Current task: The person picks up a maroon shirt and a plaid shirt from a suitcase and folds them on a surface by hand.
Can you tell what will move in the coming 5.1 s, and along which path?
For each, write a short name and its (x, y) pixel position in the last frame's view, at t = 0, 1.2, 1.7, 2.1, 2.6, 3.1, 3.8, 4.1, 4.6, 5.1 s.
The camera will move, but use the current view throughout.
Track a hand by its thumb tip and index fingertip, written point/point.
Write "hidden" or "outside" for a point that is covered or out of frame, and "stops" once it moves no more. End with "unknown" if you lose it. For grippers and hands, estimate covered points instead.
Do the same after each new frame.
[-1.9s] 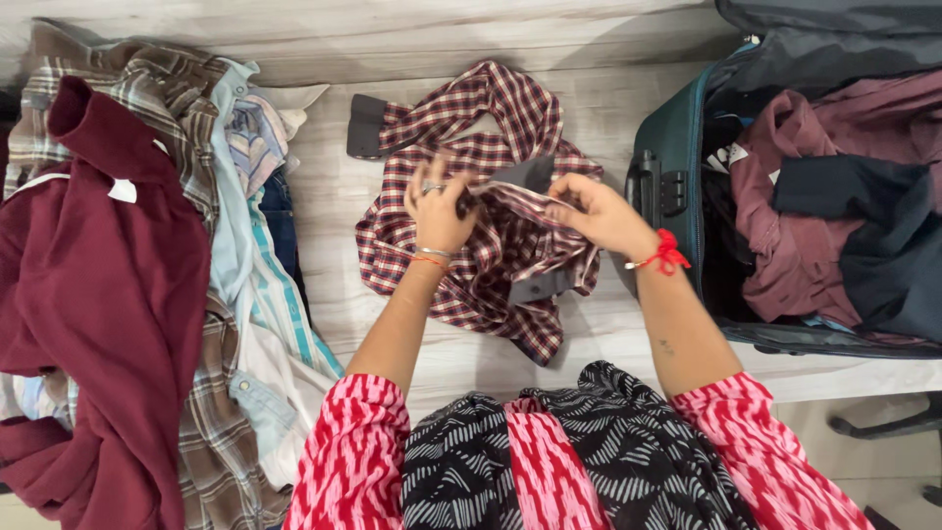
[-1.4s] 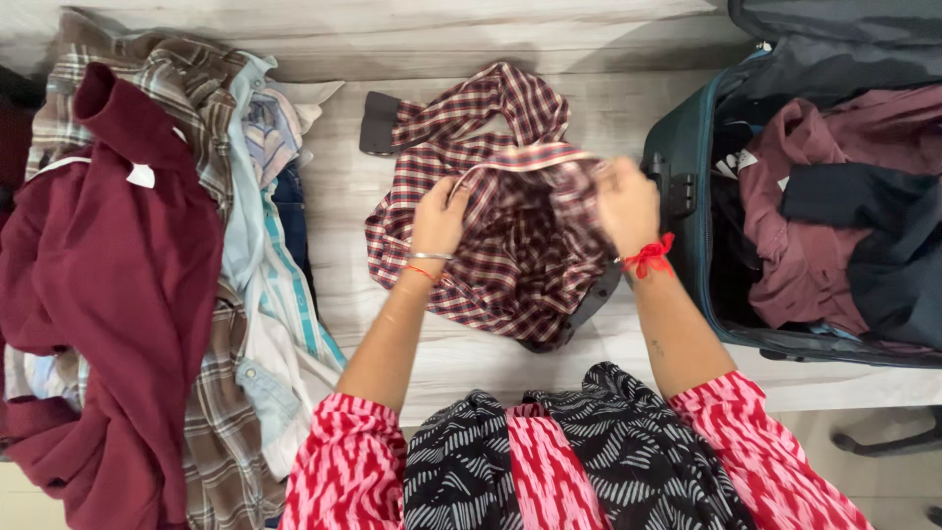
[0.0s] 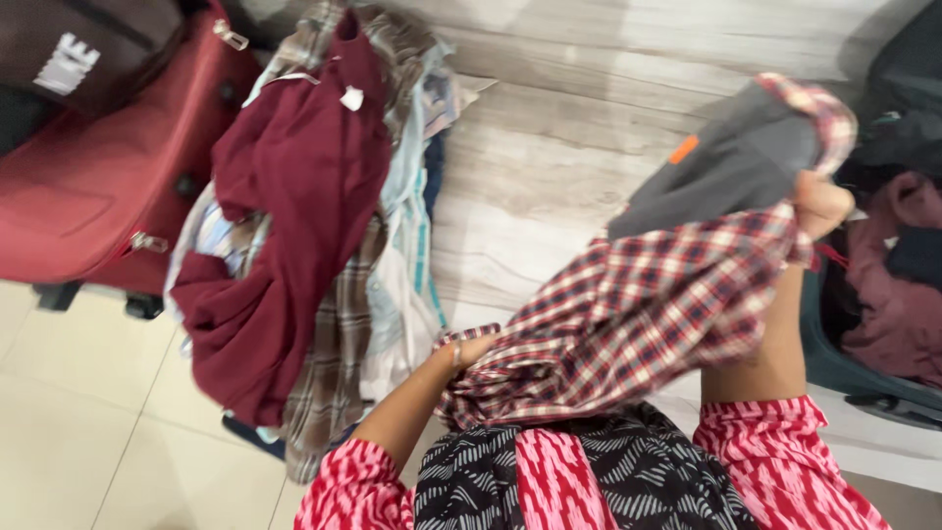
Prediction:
red plaid shirt: (648, 287) (351, 341) (306, 248) (319, 225) (340, 201) (344, 196) (335, 203) (334, 173) stops
left hand: (504, 334)/(512, 351) (277, 487)/(221, 469) (217, 361)/(131, 347) (302, 190)/(222, 152) (317, 131)/(269, 104) (311, 121)/(263, 92) (310, 134)/(265, 105) (307, 142)/(260, 118) (315, 144)/(267, 124) (496, 191)/(480, 141)
right hand: (737, 175)/(736, 135) (467, 178)/(472, 157) outside/(404, 8) (324, 96)/(330, 1) (305, 94)/(324, 22) (307, 90)/(323, 30) (358, 68)/(395, 14) (471, 177)/(480, 127) (629, 267)/(651, 240) (826, 222)/(830, 224)

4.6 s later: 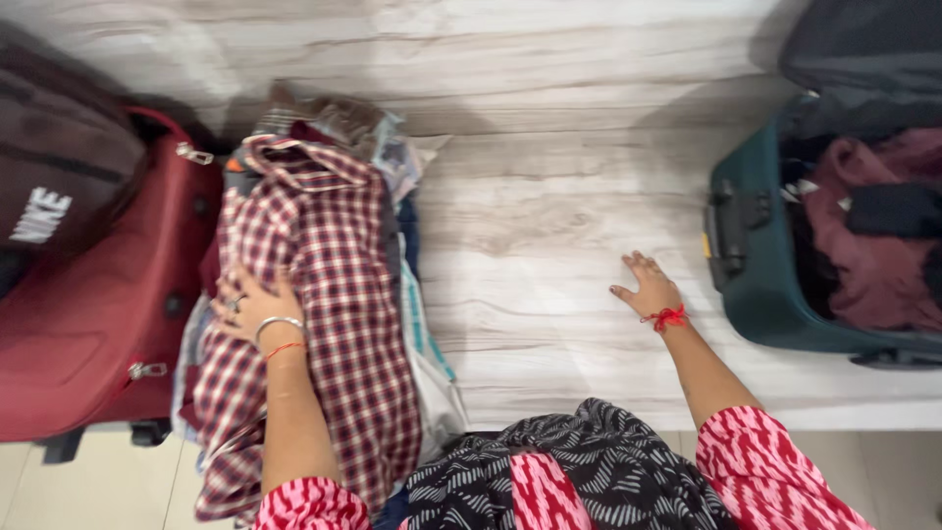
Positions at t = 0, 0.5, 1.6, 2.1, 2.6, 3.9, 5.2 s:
dusty maroon button-up shirt: (876, 243) (876, 243) outside outside outside (645, 171) (594, 230)
left hand: (283, 269)/(233, 265) (465, 256)/(436, 217) (543, 232)/(507, 199) (547, 234)/(507, 203) (549, 242)/(509, 207) (423, 173)/(444, 139) (524, 212)/(513, 214)
right hand: (611, 289)/(624, 257) (772, 209)/(777, 210) (820, 192)/(855, 169) unknown

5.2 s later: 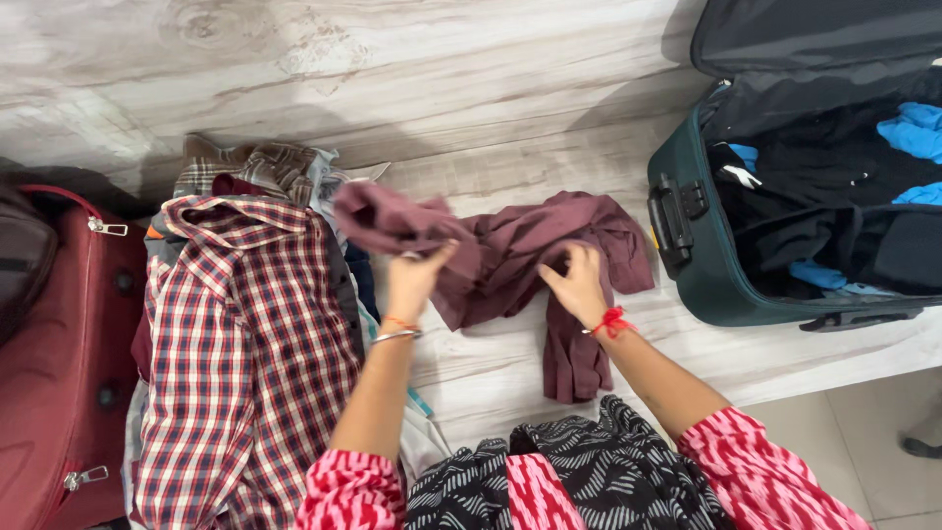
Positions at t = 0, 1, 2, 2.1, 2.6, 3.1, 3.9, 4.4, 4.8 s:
dusty maroon button-up shirt: (523, 258) (539, 269) (548, 262) (541, 264) (536, 238) (541, 318) (531, 199) (510, 241) (511, 285)
left hand: (452, 247)/(444, 249) (474, 298)/(478, 294) (447, 295)/(446, 268) (428, 278)/(431, 259) (373, 242)/(380, 229) (251, 310)/(240, 257) (262, 82)/(287, 98) (409, 326)/(420, 317) (427, 397)/(442, 393)
right hand: (539, 266)/(561, 242) (532, 277)/(526, 268) (553, 263)/(567, 238) (563, 260)/(586, 229) (643, 193)/(655, 177) (841, 236)/(800, 230) (841, 68)/(843, 55) (641, 279)/(640, 273) (653, 216)/(636, 212)

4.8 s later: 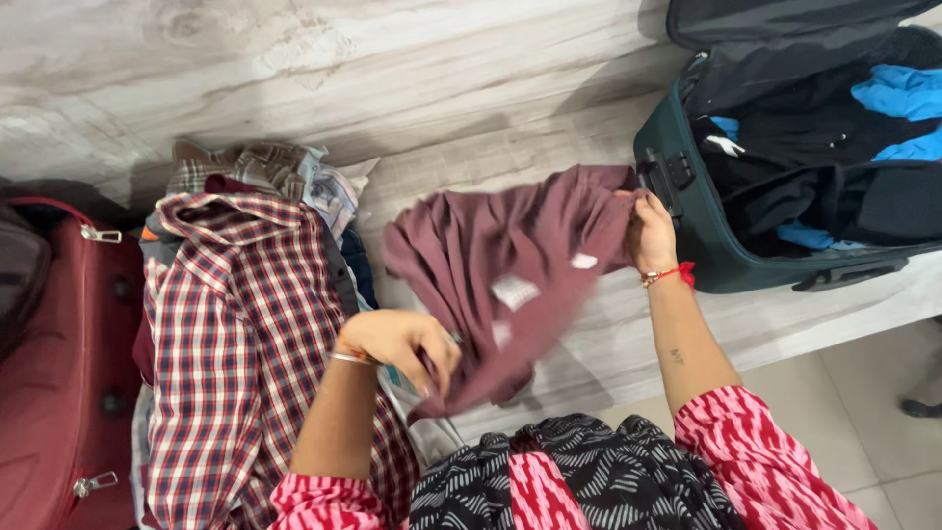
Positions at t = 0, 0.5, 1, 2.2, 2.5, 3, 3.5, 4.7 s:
dusty maroon button-up shirt: (503, 272) (510, 281) (509, 268) (516, 262) (550, 219) (527, 257) (550, 284) (525, 291)
left hand: (425, 386)/(440, 381) (537, 248)/(543, 195) (527, 206)/(509, 202) (561, 239)/(523, 218) (493, 238)/(475, 222) (344, 232)/(351, 220) (178, 380)/(201, 370) (472, 300)/(463, 313)
right hand: (640, 197)/(623, 194) (539, 248)/(536, 182) (531, 248)/(535, 249) (576, 181)/(576, 175) (699, 104)/(684, 105) (735, 223)/(731, 191) (870, 124)/(869, 100) (584, 276)/(576, 271)

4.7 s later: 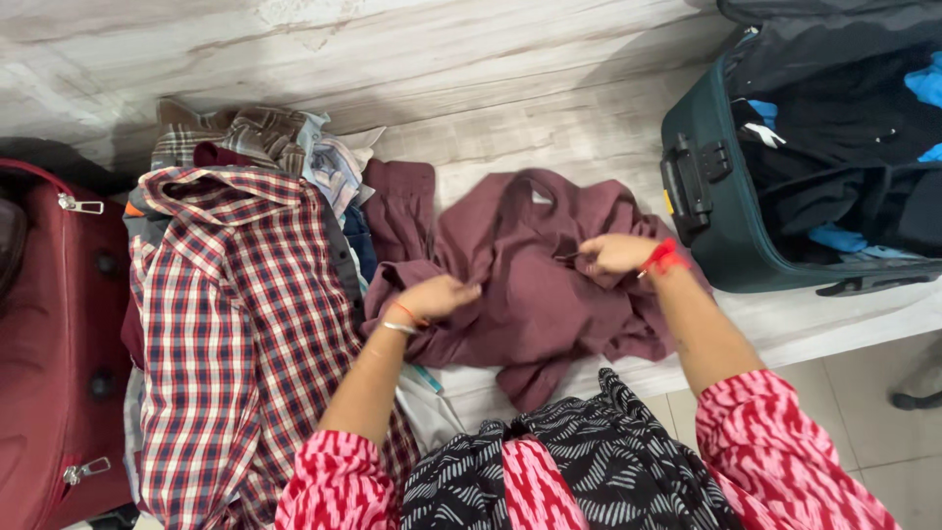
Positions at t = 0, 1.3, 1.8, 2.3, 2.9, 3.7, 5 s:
left hand: (474, 285)/(464, 297) (499, 304)/(514, 280) (415, 268)/(414, 267) (408, 250)/(353, 246) (438, 248)/(428, 229) (434, 190)/(422, 190) (460, 208)/(465, 197)
right hand: (592, 263)/(583, 257) (547, 252)/(554, 247) (599, 221)/(599, 212) (541, 295)/(565, 308) (520, 265)/(540, 239) (642, 157)/(652, 157) (597, 231)/(571, 223)

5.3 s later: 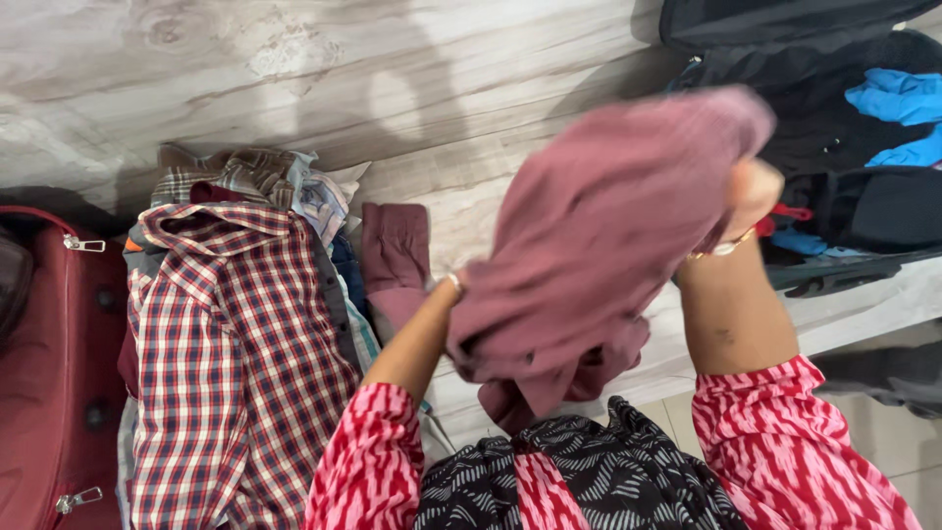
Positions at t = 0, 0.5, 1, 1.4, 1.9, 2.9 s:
dusty maroon button-up shirt: (581, 250) (616, 235) (500, 260) (486, 410) (267, 466) (206, 375)
left hand: (508, 235)/(520, 224) (478, 290)/(480, 259) (423, 391)/(387, 348) outside/(388, 504) outside (274, 484)/(192, 482)
right hand: (713, 164)/(647, 125) (847, 48)/(808, 20) (660, 113)/(645, 116) (571, 224)/(568, 229) (441, 202)/(421, 204) (183, 173)/(157, 142)

